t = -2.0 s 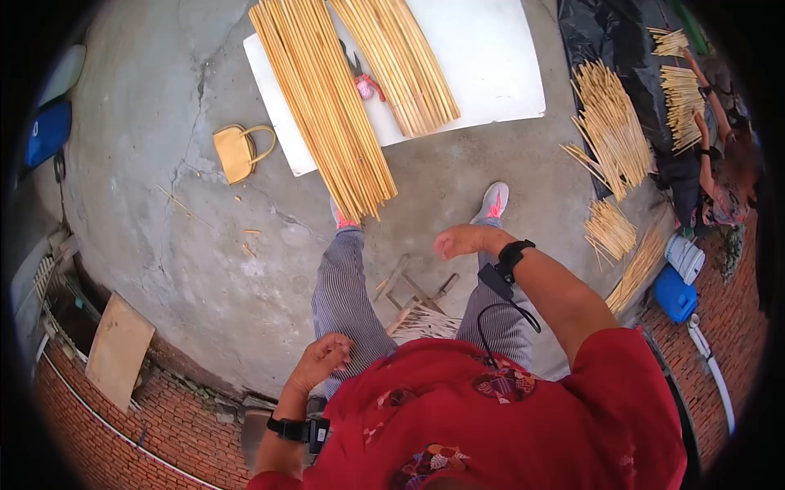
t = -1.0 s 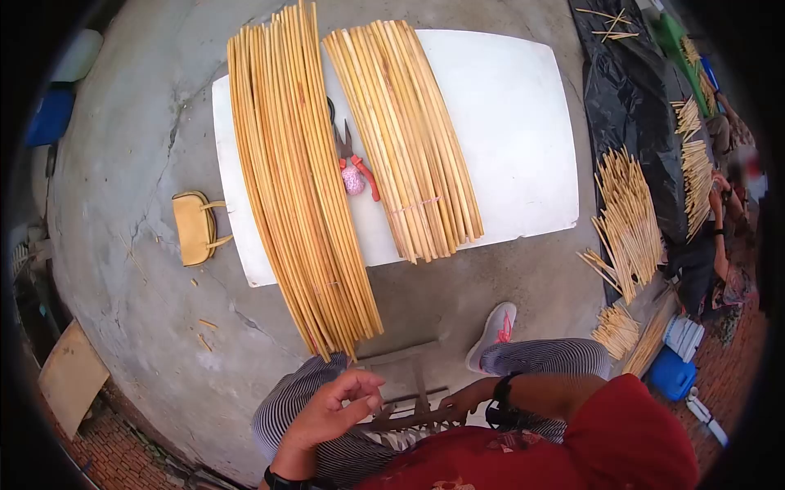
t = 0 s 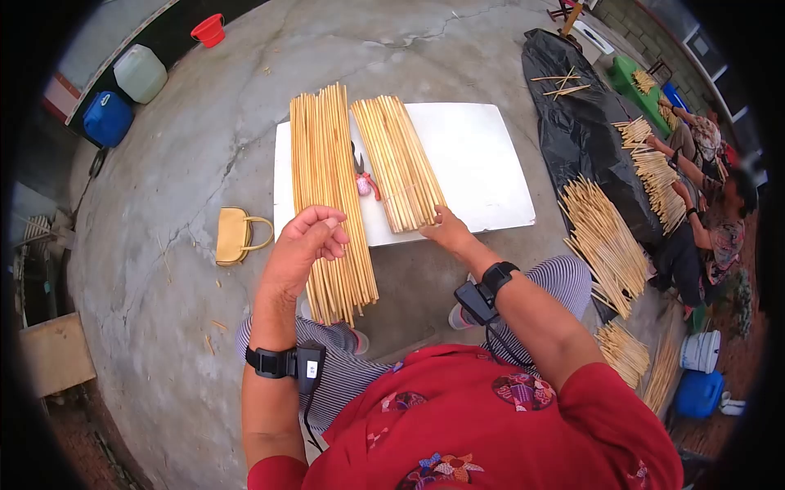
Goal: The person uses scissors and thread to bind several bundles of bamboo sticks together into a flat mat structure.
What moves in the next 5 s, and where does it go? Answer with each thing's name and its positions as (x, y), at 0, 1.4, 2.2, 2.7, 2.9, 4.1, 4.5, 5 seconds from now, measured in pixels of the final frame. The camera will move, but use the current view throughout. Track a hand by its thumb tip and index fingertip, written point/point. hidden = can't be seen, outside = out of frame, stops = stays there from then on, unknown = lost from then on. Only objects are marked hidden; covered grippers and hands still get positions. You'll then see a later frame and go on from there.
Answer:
bundle of long bamboo sticks: (326, 190) (326, 190) (316, 161) (287, 199) (261, 190) (195, 217) (174, 256) (169, 276)
bundle of short bamboo sticks: (400, 162) (444, 156) stops
red-handled pliers: (367, 178) (367, 178) (367, 178) (367, 178) (361, 177) hidden (334, 168) (334, 168)
pink thread ball: (363, 186) (363, 186) (363, 186) (363, 186) (363, 184) hidden hidden (289, 173)
large black scissors: (355, 157) (355, 157) (355, 157) (355, 157) (355, 157) (332, 159) (301, 195) (241, 251)
small orange-handled scissors: hidden hidden hidden (330, 146) (330, 146) (320, 167) (283, 189) (229, 240)
left hand: (330, 221)/(340, 219) (272, 201)/(272, 196) (270, 203)/(271, 212) (282, 196)/(272, 184) (267, 202)/(254, 189) (219, 238)/(203, 233) (189, 274)/(176, 271) (180, 291)/(170, 292)
right hand: (418, 231)/(435, 210) (356, 219)/(375, 210) (326, 207)/(317, 197) (310, 219)/(315, 221) (356, 183)/(367, 172) (324, 162)/(337, 154) (280, 189)/(293, 189) (228, 240)/(239, 236)

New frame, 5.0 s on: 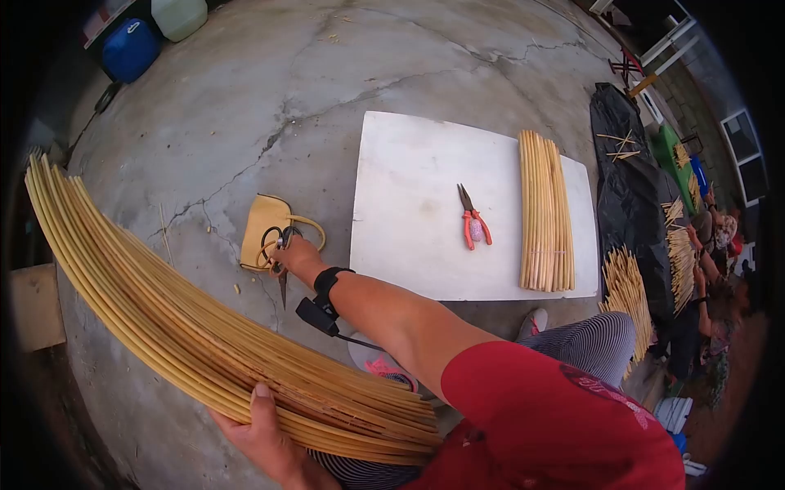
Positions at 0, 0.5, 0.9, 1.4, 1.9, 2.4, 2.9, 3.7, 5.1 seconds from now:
bundle of long bamboo sticks: (208, 333) (235, 350) (209, 393) (225, 355) (565, 419) (570, 241) (514, 212) (503, 208) (515, 205)
bundle of short bamboo sticks: (546, 211) (546, 211) (546, 211) (546, 211) (546, 211) (546, 211) (546, 211) (541, 211) (564, 238)
red-handled pliers: (471, 216) (471, 219) (461, 224) (297, 271) stops
pink thread ball: (476, 230) (466, 232) (462, 232) (300, 283) (296, 293) (292, 301) stops
small orange-handled scissors: (275, 250) (327, 274) (327, 274) (327, 274) (327, 274) hidden hidden hidden hidden
left hand: (252, 387)/(221, 371) (260, 391)/(226, 372) (253, 398)/(223, 382) (256, 388)/(226, 371) (438, 448)/(398, 357) (554, 251)/(535, 211) (412, 219)/(399, 189) (416, 241)/(406, 219) (562, 264)/(553, 250)
right hand: (278, 253)/(290, 247) (470, 242)/(476, 216) (449, 237)/(458, 223) (301, 292)/(298, 270) (433, 317)/(407, 316) (544, 272)/(538, 268) (534, 246)/(540, 239) (556, 255)/(567, 248) (588, 295)/(579, 277)

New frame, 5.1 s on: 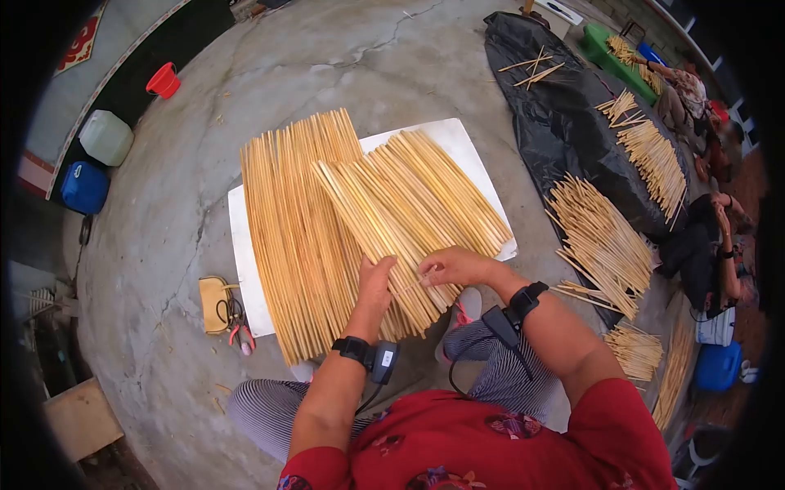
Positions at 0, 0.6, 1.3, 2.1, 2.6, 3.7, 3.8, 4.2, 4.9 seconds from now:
bundle of short bamboo sticks: (412, 220) (399, 231) (403, 228) (339, 205) (309, 233) (323, 240) stops
left hand: (392, 257)/(385, 244) (355, 269)/(333, 259) (391, 262)/(401, 254) (313, 362)/(314, 342) (344, 334)/(342, 330) (314, 350)/(312, 343) (316, 352)/(314, 346) stops
right hand: (427, 281)/(422, 261) (476, 220)/(488, 210) (490, 202)/(494, 201) (411, 82)/(416, 71) (316, 112)/(306, 103) (404, 276)/(411, 262) (406, 273)/(413, 261) (396, 360)/(399, 352) (366, 393)/(370, 400)

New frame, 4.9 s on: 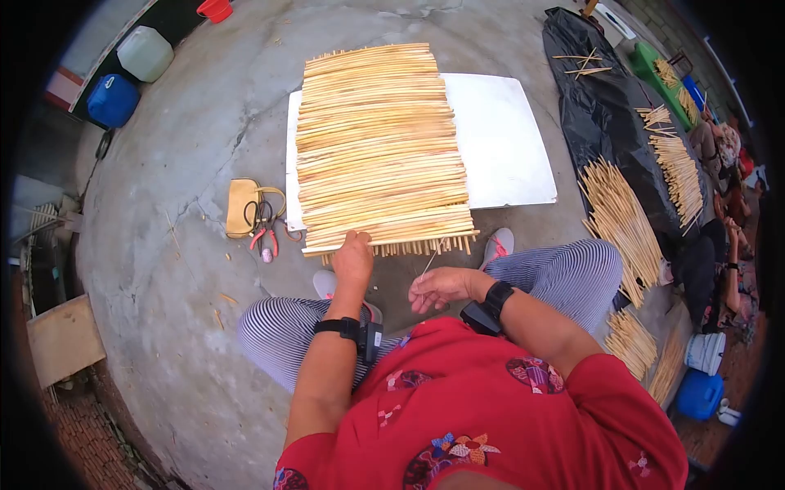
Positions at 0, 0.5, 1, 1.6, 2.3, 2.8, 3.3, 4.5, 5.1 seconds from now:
small orange-handled scissors: (293, 232) (293, 232) (293, 232) (293, 232) (293, 232) (293, 232) (291, 222) (305, 259) (392, 286)
metal thimble ring: hidden hidden hidden hidden hidden hidden hidden (319, 259) (418, 290)
left hand: (368, 248)/(368, 241) (363, 251)/(365, 245) (339, 252)/(332, 253) (353, 250)/(354, 254) (166, 231)/(161, 226) (277, 251)/(274, 248) (287, 227)/(280, 228) (291, 283)/(293, 251) (413, 304)/(413, 262)
right hand: (414, 289)/(414, 300) (429, 311)/(434, 315) (446, 294)/(451, 288) (452, 290)/(461, 286) (423, 237)/(421, 238) (402, 237)/(402, 242) (405, 225)/(405, 228) (328, 277)/(313, 239) (442, 300)/(435, 278)

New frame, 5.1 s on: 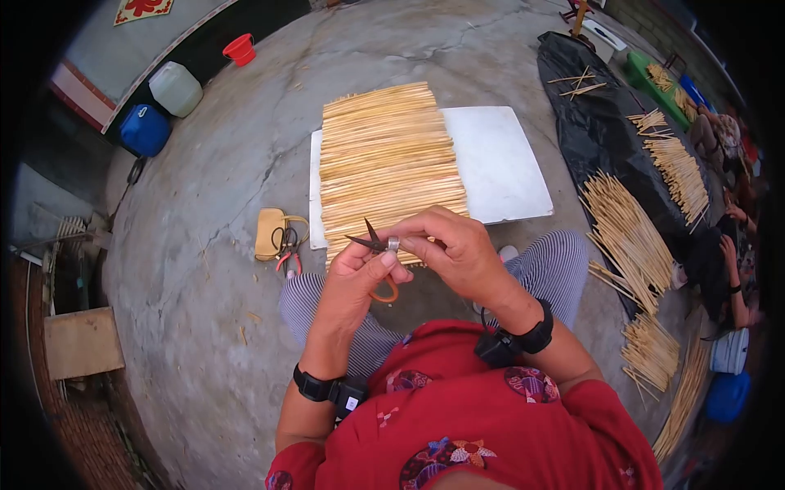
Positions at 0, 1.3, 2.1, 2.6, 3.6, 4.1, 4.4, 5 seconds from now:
small orange-handled scissors: (379, 251) (348, 248) (393, 286) (252, 276) (297, 287) stops
metal thimble ring: (392, 244) (410, 239) hidden hidden (409, 214) (401, 274) (408, 274) hidden
needle with thread: hidden (439, 276) hidden hidden hidden hidden hidden (447, 256)
left hand: (391, 257)/(394, 232) (356, 231)/(362, 231) (405, 298)/(400, 255) (251, 273)/(254, 271) (250, 267)/(251, 258) (408, 281)/(401, 268) (411, 281)/(410, 270) (423, 296)/(420, 291)
right hand: (407, 245)/(400, 228) (403, 247)/(397, 237) (379, 250)/(393, 246) (402, 223)/(411, 227) (415, 203)/(415, 215) (408, 267)/(405, 275) (427, 253)/(414, 262) (435, 277)/(412, 286)

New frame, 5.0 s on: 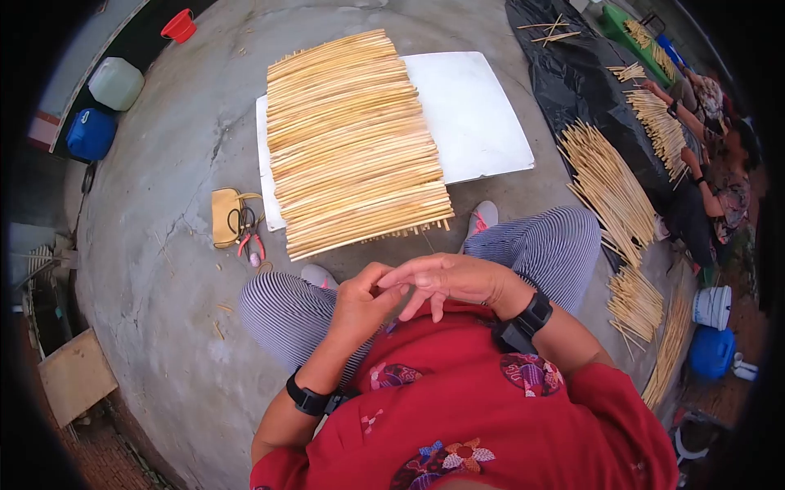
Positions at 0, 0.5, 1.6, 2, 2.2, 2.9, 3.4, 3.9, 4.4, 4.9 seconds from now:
needle with thread: (429, 245) (432, 248) (478, 238) (471, 245) (474, 236) (480, 223) (456, 244) stops
left hand: (403, 290)/(398, 283) (383, 245)/(385, 237) (401, 243)/(402, 236) (442, 252)/(446, 230) (435, 245)/(438, 229) (411, 223)/(408, 219) (416, 219)/(408, 216) (412, 221)/(404, 219) (412, 224)/(409, 197) (414, 226)/(407, 198)
right hand: (419, 278)/(388, 283) (439, 260)/(441, 246) (503, 257)/(500, 263) (510, 261)/(508, 265) (523, 249)/(521, 251) (524, 233)/(528, 240) (472, 313)/(476, 305) stops

